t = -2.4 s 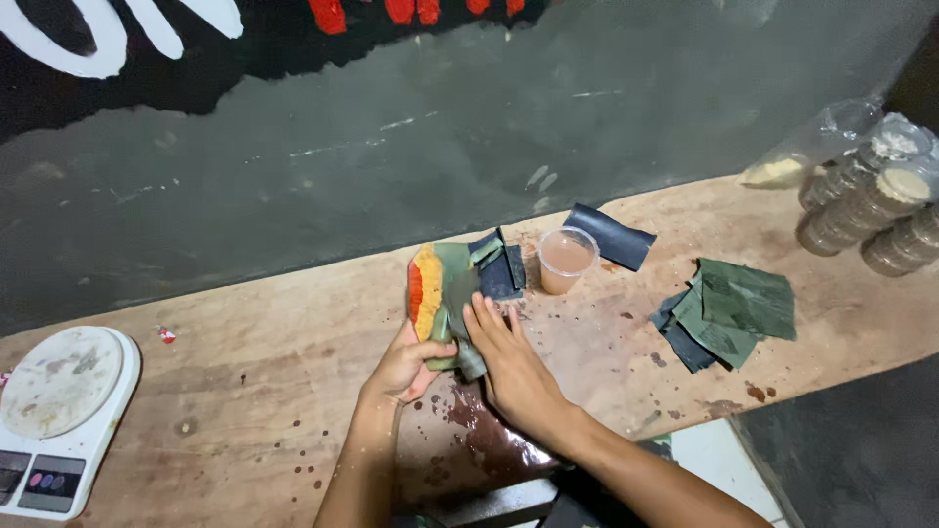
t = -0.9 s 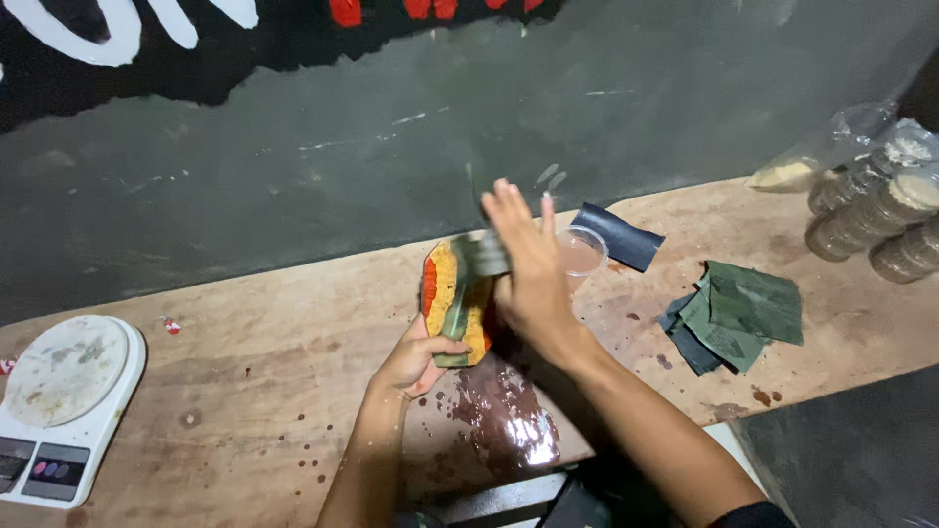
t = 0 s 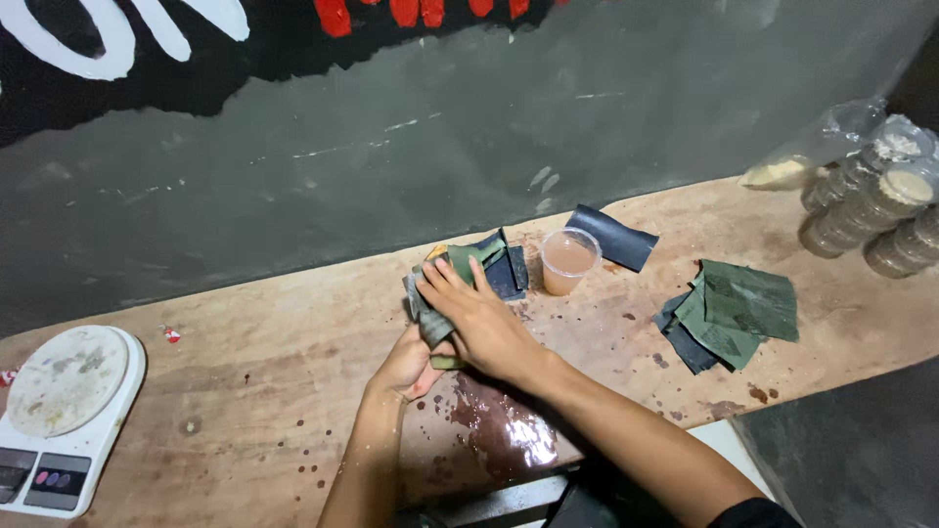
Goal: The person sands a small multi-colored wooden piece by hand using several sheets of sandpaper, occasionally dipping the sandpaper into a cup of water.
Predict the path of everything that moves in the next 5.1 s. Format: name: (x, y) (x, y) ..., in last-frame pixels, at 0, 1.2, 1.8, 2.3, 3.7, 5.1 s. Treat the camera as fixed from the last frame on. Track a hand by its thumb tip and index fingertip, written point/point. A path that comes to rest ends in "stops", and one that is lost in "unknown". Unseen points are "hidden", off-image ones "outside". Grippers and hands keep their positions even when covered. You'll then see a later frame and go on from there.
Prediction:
green-backed dark sandpaper sheet: (431, 302) (444, 295) (440, 302) (445, 298) (458, 269) (428, 299)
right hand: (436, 334)/(416, 281) (442, 338)/(452, 240) (467, 339)/(442, 302) (462, 325)/(459, 267) (492, 300)/(462, 273) (452, 346)/(414, 313)

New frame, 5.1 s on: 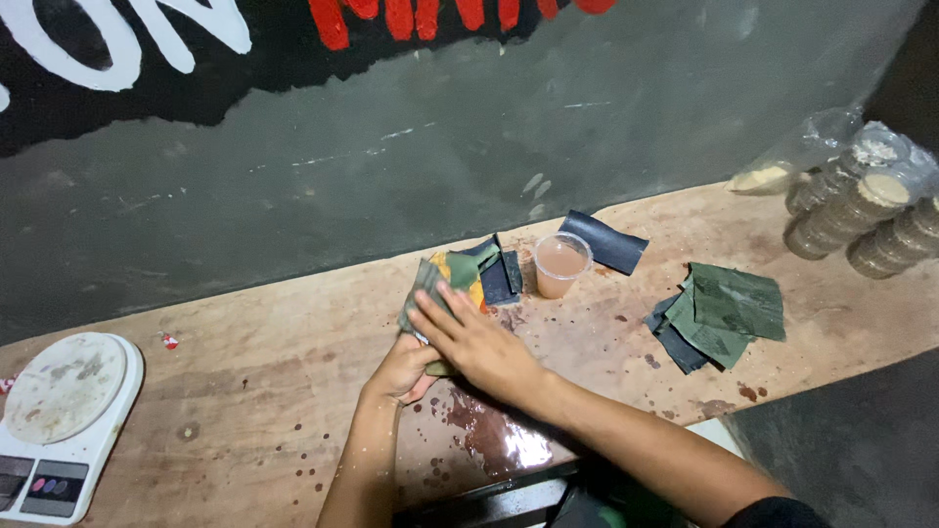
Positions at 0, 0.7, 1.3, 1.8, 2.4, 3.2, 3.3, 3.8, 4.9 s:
green-backed dark sandpaper sheet: (424, 301) (443, 297) (432, 288) (467, 279) (457, 276) (428, 299) (441, 284) (466, 296) (462, 279)
right hand: (448, 346)/(411, 314) (474, 334)/(435, 309) (443, 349)/(419, 303) (506, 336)/(468, 283) (484, 332)/(445, 291) (447, 350)/(420, 314) (452, 341)/(430, 303) (495, 355)/(457, 316) (488, 339)/(463, 278)

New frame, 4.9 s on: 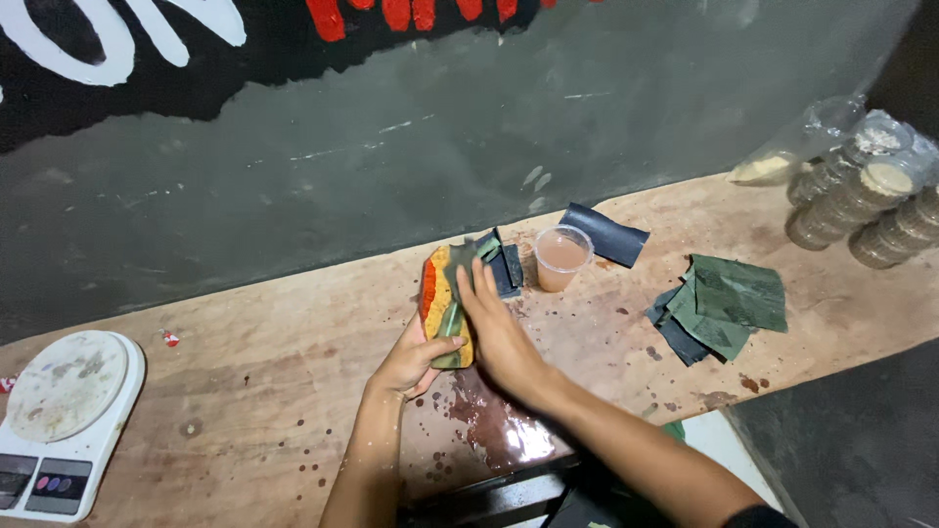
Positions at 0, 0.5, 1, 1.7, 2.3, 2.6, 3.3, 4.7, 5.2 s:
green-backed dark sandpaper sheet: (462, 270) (454, 234) (439, 263) (432, 238) (438, 248) (431, 262) (464, 256) (454, 288) (440, 234)
right hand: (488, 330)/(462, 269) (480, 288)/(452, 237) (460, 316)/(433, 275) (460, 274)/(430, 235) (469, 292)/(438, 251) (456, 310)/(425, 272) (497, 318)/(468, 254) (486, 355)/(449, 302) (468, 281)/(445, 237)

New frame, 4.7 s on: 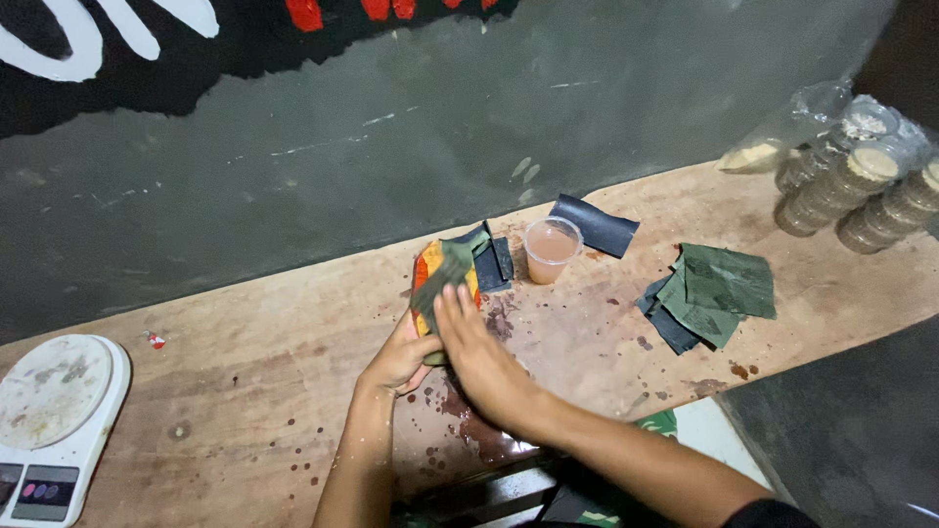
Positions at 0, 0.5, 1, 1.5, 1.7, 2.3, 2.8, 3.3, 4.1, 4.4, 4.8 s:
green, yellow and red wooden piece: (443, 298) (437, 304) (441, 297) (417, 297) (416, 299) (407, 295) (406, 295) (407, 294) (420, 306) (412, 295) (426, 317)
green-backed dark sandpaper sheet: (442, 286) (426, 231) (459, 332) (509, 357) (516, 362) (497, 369) (628, 176) (590, 215) (426, 264) (429, 328) (433, 277)
left hand: (455, 342)/(443, 289) (457, 343)/(444, 288) (447, 343)/(434, 284) (426, 314)/(413, 292) (448, 317)/(419, 281) (438, 308)/(409, 279) (406, 290)/(404, 278) (422, 300)/(405, 276) (381, 289)/(414, 269) (367, 297)/(415, 282) (382, 288)/(433, 282)
right hand: (476, 353)/(437, 300) (456, 279)/(431, 235) (507, 379)/(458, 340) (526, 352)/(506, 320) (523, 370)/(508, 322) (501, 385)/(507, 357) (631, 184)/(637, 178) (596, 221)/(597, 204) (456, 279)/(424, 249) (440, 346)/(404, 323) (461, 303)/(426, 271)

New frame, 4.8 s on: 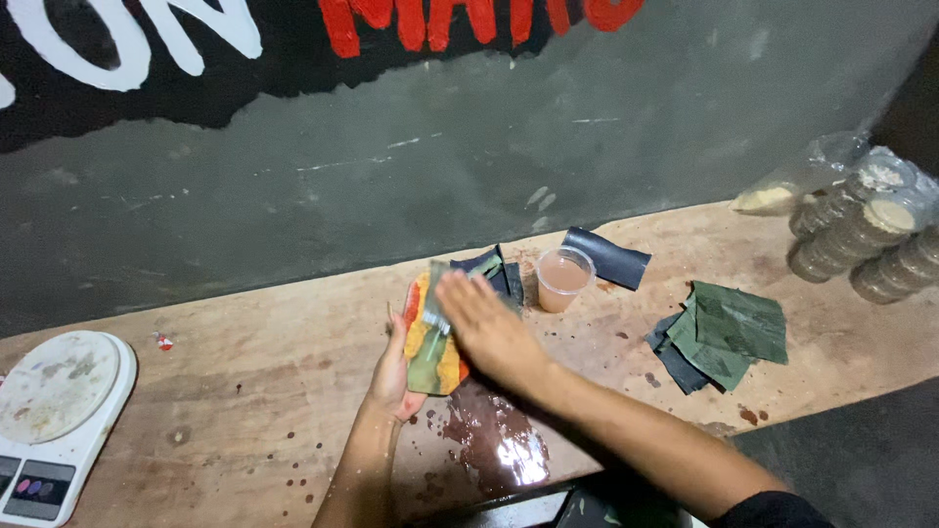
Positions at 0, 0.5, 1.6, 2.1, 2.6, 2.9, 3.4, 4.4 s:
green, yellow and red wooden piece: (434, 337) (439, 341) (444, 343) (440, 339) (442, 332) (443, 336) (429, 324) (429, 309)
green-backed dark sandpaper sheet: (445, 298) (437, 289) (443, 279) (456, 324) (475, 358) (473, 311) (463, 375) (428, 344)
left hand: (394, 306)/(443, 302) (395, 298)/(451, 300) (388, 330)/(437, 299) (389, 325)/(415, 310) (394, 328)/(427, 315) (386, 329)/(436, 307) (372, 330)/(419, 293) (352, 327)/(411, 292)
right hand: (470, 326)/(439, 292) (459, 312)/(430, 278) (465, 301)/(436, 266) (479, 352)/(438, 323) (491, 381)/(454, 345) (492, 342)/(461, 304) (484, 395)/(446, 364) (437, 376)/(409, 340)

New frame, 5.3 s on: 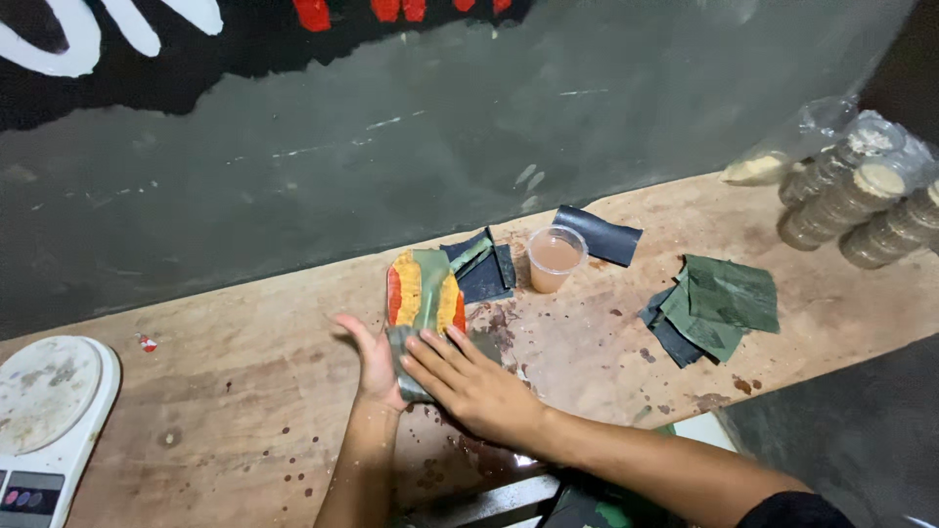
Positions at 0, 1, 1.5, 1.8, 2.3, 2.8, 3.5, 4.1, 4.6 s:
green, yellow and red wooden piece: (425, 304) (423, 312) (433, 312) (444, 330) (445, 335) (452, 334) (445, 331) (439, 319) (427, 307)
green-backed dark sandpaper sheet: (425, 362) (467, 301) (474, 285) (447, 277) (441, 282) (447, 263) (450, 270) (462, 276) (445, 332)
left hand: (335, 315)/(437, 289) (381, 289)/(421, 273) (390, 289)/(432, 274) (380, 305)/(444, 285) (373, 323)/(445, 295) (385, 318)/(432, 290) (378, 323)/(423, 286) (368, 315)/(422, 282) (350, 304)/(407, 264)
right hand: (447, 381)/(406, 359) (478, 336)/(448, 297) (483, 320)/(454, 278) (468, 309)/(437, 269) (465, 306)/(427, 272) (466, 286)/(434, 249) (474, 298)/(440, 257) (482, 302)/(444, 269) (461, 358)/(423, 328)

